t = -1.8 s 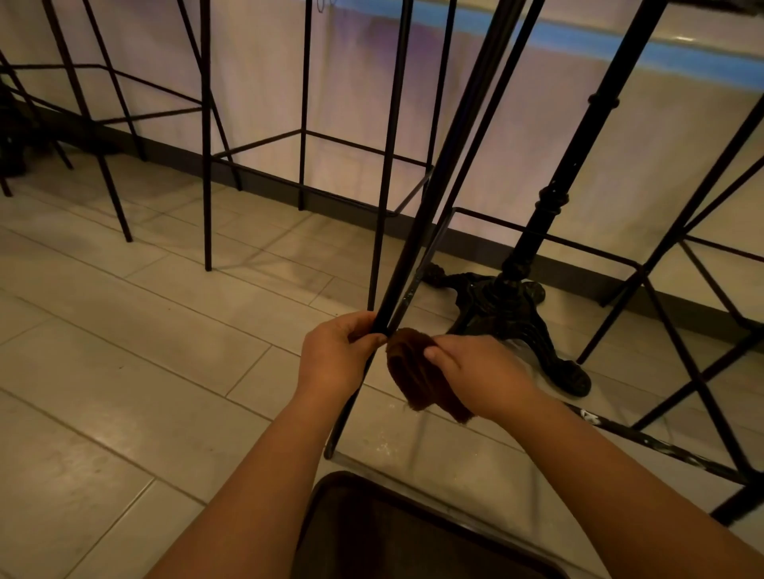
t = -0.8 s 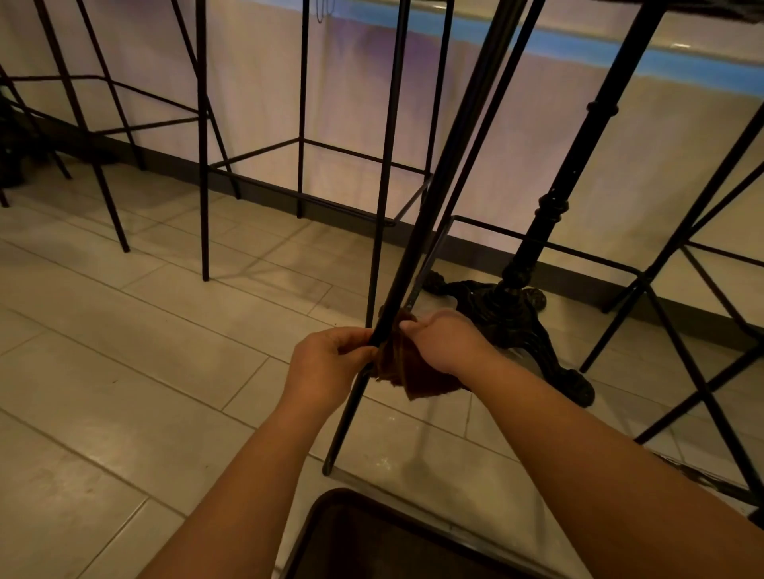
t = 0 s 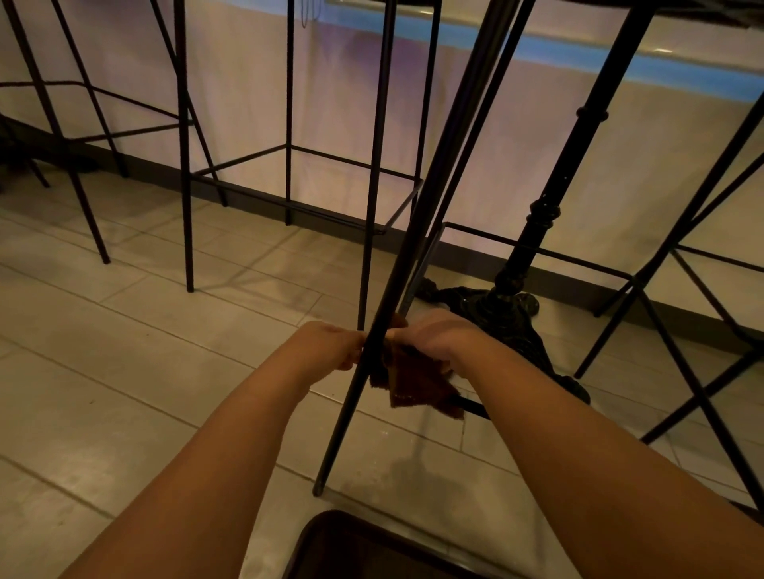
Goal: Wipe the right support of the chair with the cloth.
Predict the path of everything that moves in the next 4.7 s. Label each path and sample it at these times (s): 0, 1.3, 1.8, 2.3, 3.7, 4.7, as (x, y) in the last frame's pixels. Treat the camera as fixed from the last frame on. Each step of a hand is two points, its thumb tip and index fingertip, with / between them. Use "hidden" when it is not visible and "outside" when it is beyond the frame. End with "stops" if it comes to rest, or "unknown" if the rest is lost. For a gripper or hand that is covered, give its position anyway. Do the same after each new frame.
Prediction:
dark red-brown cloth: (412, 374) (410, 339) (403, 329) (402, 323) (399, 310) (405, 349)
left hand: (372, 334)/(372, 348) (401, 355)/(382, 348) (396, 355)/(386, 353) (401, 347)/(394, 352) (403, 345)/(391, 353) (371, 333)/(377, 348)
right hand: (383, 328)/(399, 344) (401, 302)/(403, 320) (408, 303)/(401, 314) (411, 300)/(402, 311) (410, 283)/(407, 292) (400, 322)/(407, 336)

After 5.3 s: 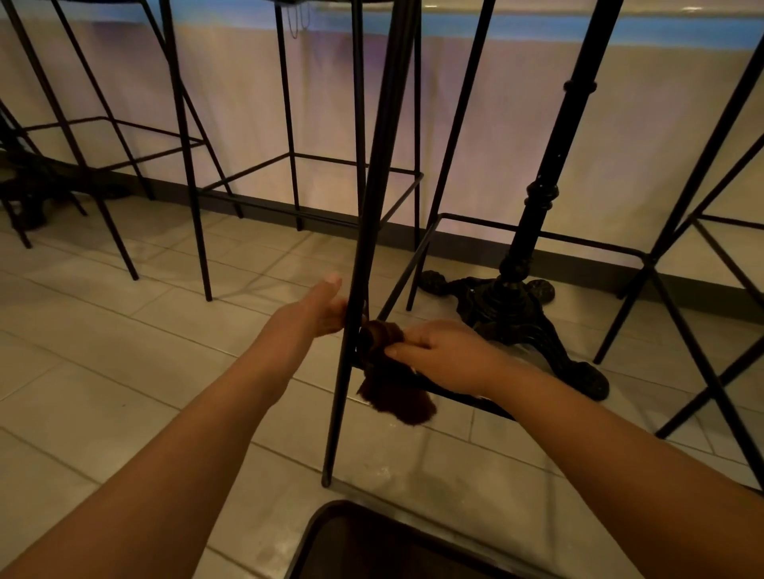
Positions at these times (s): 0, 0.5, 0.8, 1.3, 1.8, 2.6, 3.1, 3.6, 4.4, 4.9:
dark red-brown cloth: (389, 376) (386, 389) (382, 395) (390, 386) (394, 380) (452, 411) (479, 421) (488, 425) (495, 426) (507, 419)
left hand: (334, 278)/(366, 306) (355, 310)/(365, 305) (356, 309)/(362, 306) (358, 330)/(365, 307) (356, 331)/(360, 298) (388, 382)/(403, 351) (412, 388)/(435, 362) (425, 389)/(430, 373) (457, 389)/(468, 382) (473, 399)/(479, 389)
right hand: (384, 345)/(386, 364) (359, 360)/(371, 355) (360, 366)/(368, 360) (368, 399)/(363, 370) (392, 383)/(382, 353) (445, 390)/(445, 394) (471, 397)/(467, 397) (464, 379)/(479, 406) (506, 406)/(496, 406) (539, 449)/(529, 407)

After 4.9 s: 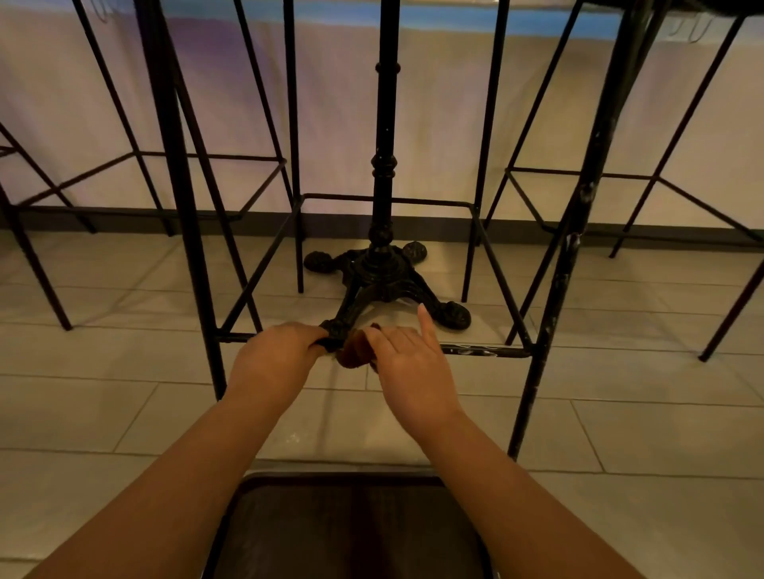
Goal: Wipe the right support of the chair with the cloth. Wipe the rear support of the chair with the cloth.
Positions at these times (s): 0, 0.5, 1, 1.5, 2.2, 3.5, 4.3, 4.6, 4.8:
dark red-brown cloth: (357, 349) (359, 345) (379, 336) (397, 336) (396, 351) (455, 358) (474, 362) (475, 360) (505, 364)
left hand: (324, 340)/(332, 332) (334, 345)/(345, 331) (340, 343)/(347, 329) (339, 339)/(342, 325) (343, 340)/(347, 326) (447, 355)/(458, 319) (470, 344)/(476, 327) (470, 349)/(481, 325) (503, 348)/(507, 332)
right hand: (384, 364)/(372, 335) (370, 358)/(365, 340) (372, 365)/(369, 339) (403, 358)/(396, 340) (411, 360)/(403, 329) (505, 419)/(496, 352) (545, 395)/(566, 360) (546, 368)/(550, 343) (551, 353)/(549, 342)

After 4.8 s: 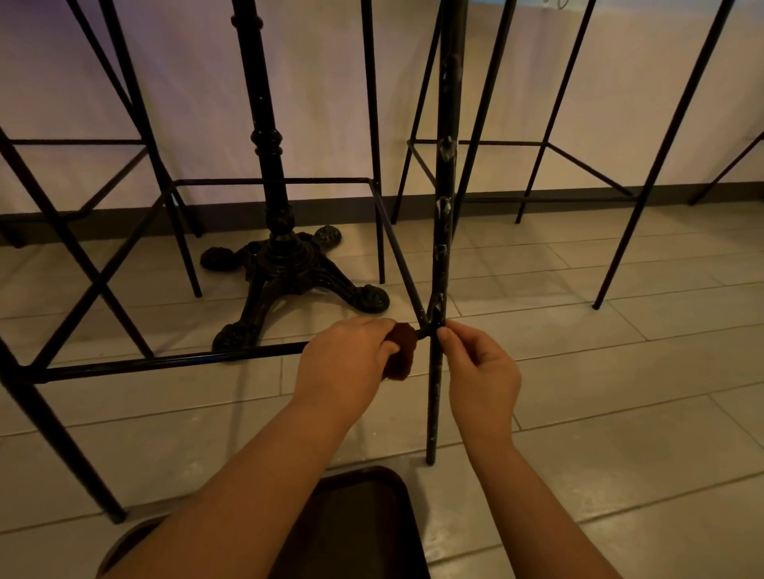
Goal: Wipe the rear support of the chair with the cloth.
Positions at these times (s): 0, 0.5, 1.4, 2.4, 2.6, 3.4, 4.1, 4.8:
dark red-brown cloth: (400, 350) (412, 349) (412, 351) (415, 353) (409, 352) (411, 348) (403, 337) (468, 269)
left hand: (395, 333)/(400, 314) (409, 331)/(412, 317) (407, 317)/(408, 318) (432, 303)/(392, 319) (436, 305)/(391, 312) (415, 333)/(416, 324) (406, 289)/(395, 282) (458, 229)/(458, 212)
right hand: (445, 330)/(442, 319) (445, 331)/(443, 322) (447, 331)/(443, 323) (448, 335)/(442, 323) (448, 334)/(442, 323) (448, 341)/(442, 323) (448, 334)/(442, 313) (504, 273)/(509, 233)

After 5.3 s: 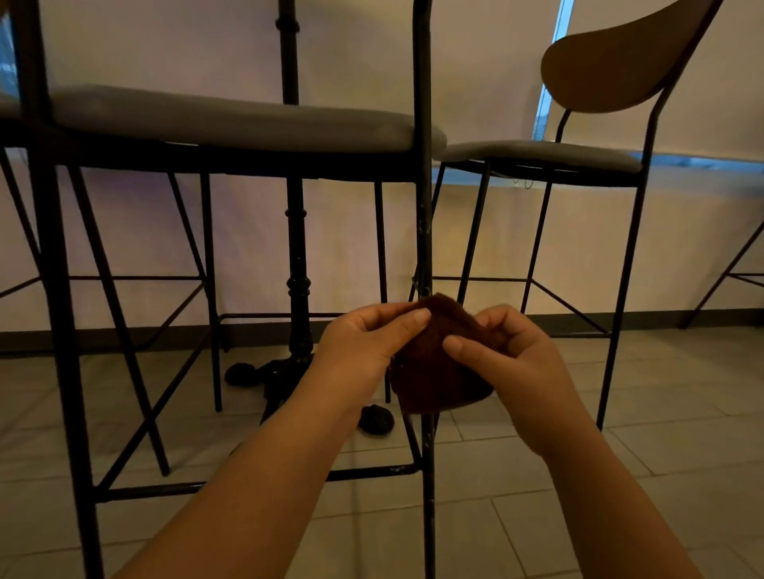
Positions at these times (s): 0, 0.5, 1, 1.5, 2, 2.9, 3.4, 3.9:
dark red-brown cloth: (438, 356) (463, 170) (436, 186) (426, 198) (426, 212) (418, 243) (418, 256) (415, 272)
left hand: (426, 310)/(426, 306) (394, 241)/(392, 232) (425, 247)/(419, 242) (425, 250)/(418, 247) (428, 257)/(419, 252) (423, 295)/(418, 282) (390, 209)/(392, 202) (420, 212)/(422, 200)
right hand: (456, 349)/(464, 338) (461, 158)/(472, 147) (426, 173)/(450, 133) (433, 160)/(433, 158) (437, 173)/(430, 177) (405, 210)/(405, 223) (417, 246)/(424, 225) (416, 264)/(408, 243)

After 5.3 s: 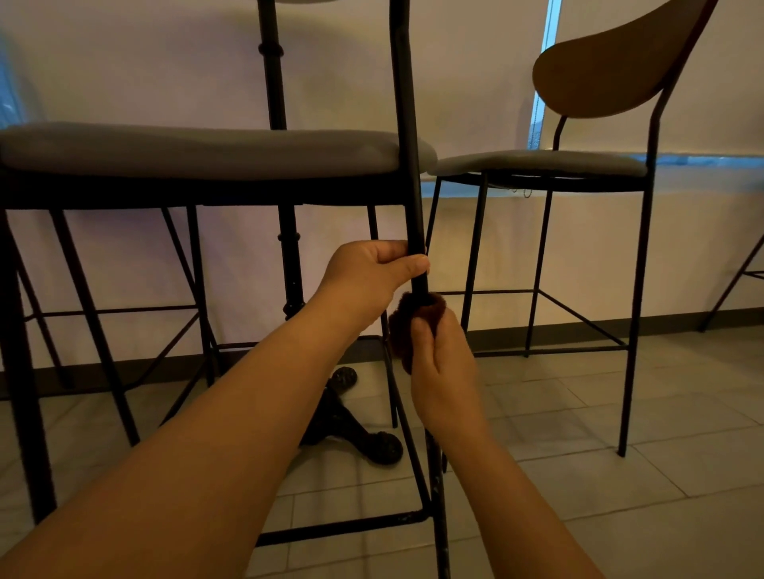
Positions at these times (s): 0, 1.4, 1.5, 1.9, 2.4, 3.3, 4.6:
dark red-brown cloth: (413, 327) (418, 388) (418, 390) (420, 408) (420, 394) (437, 424) (435, 424)
left hand: (423, 254)/(424, 246) (429, 272)/(432, 268) (429, 273)/(432, 267) (436, 304)/(431, 278) (436, 307)/(437, 294) (447, 411)/(429, 376) (442, 404)/(445, 385)
right hand: (412, 315)/(401, 305) (434, 356)/(410, 359) (427, 374)/(406, 370) (439, 376)/(412, 377) (413, 365)/(400, 361) (431, 470)/(440, 405) (420, 492)/(420, 443)

